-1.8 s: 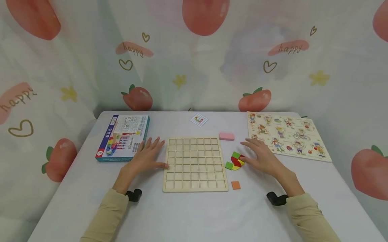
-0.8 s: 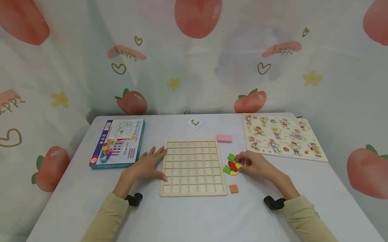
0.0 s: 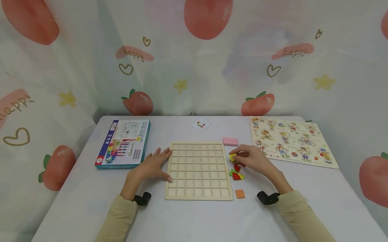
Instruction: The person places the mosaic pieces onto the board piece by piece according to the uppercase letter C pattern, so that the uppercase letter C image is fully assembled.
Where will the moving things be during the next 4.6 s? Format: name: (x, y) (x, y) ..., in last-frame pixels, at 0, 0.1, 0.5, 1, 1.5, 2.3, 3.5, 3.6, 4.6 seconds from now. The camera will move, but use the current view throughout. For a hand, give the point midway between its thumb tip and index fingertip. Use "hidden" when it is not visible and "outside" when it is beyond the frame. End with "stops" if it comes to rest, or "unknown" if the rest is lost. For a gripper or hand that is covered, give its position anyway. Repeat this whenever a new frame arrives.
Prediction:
yellow quarter-circle tile: (233, 157) (230, 156) (219, 154) (209, 152) (204, 153) stops
right hand: (238, 157) (235, 155) (225, 150) (213, 149) (208, 151) (219, 154) (242, 161) (242, 160) (247, 162)

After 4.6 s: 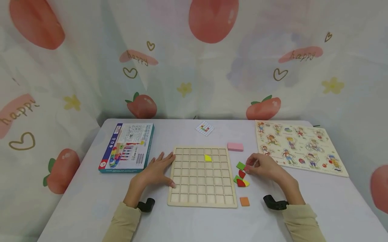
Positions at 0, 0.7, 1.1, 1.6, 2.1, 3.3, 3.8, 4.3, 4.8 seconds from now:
red square tile: (249, 167) (238, 162) (226, 161) (214, 156) (204, 156) (200, 157) stops
right hand: (252, 168) (245, 159) (234, 159) (222, 155) (212, 155) (214, 156) (229, 162) (243, 167) (251, 179)

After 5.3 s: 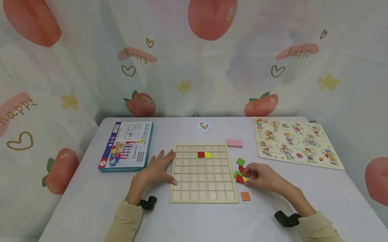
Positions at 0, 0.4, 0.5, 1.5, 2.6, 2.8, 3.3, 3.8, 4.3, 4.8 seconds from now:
yellow quarter-circle tile: (245, 179) (244, 176) (244, 173) (218, 161) (194, 155) (193, 156) (193, 156) (194, 152) stops
right hand: (250, 180) (251, 175) (250, 173) (224, 160) (201, 152) (200, 153) (200, 152) (209, 154) (224, 162) (239, 169)

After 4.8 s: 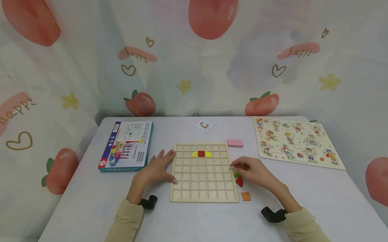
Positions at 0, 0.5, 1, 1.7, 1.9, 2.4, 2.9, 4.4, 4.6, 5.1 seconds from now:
green square tile: (241, 161) (241, 161) (241, 161) (241, 161) (241, 161) (240, 162) (232, 157) (194, 157) stops
right hand: (240, 168) (248, 172) (248, 170) (250, 166) (249, 163) (246, 162) (238, 154) (202, 156) (203, 157) (212, 159)

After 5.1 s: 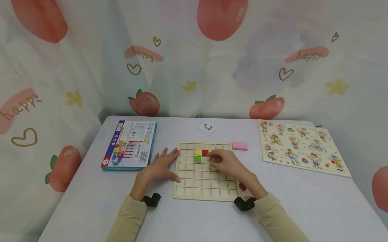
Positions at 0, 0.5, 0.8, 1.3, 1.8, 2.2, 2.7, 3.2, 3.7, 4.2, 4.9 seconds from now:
green square tile: (242, 178) (242, 178) (242, 178) (242, 178) (242, 179) (242, 178) (242, 178) (242, 177) (243, 178) (229, 169) (212, 159)
right hand: (215, 161) (230, 166) (240, 171) (249, 175) (250, 176) (250, 176) (250, 174) (247, 177) (247, 179) (234, 166) (219, 158)

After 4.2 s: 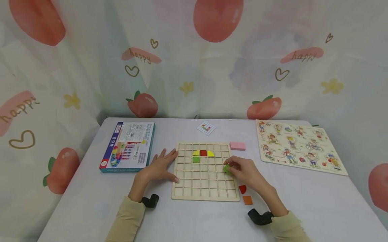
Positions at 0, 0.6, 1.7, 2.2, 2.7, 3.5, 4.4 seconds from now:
green square tile: (227, 169) (210, 160) (196, 166) stops
right hand: (232, 166) (217, 158) (203, 167) (206, 165) (220, 168) (246, 168) (245, 174)

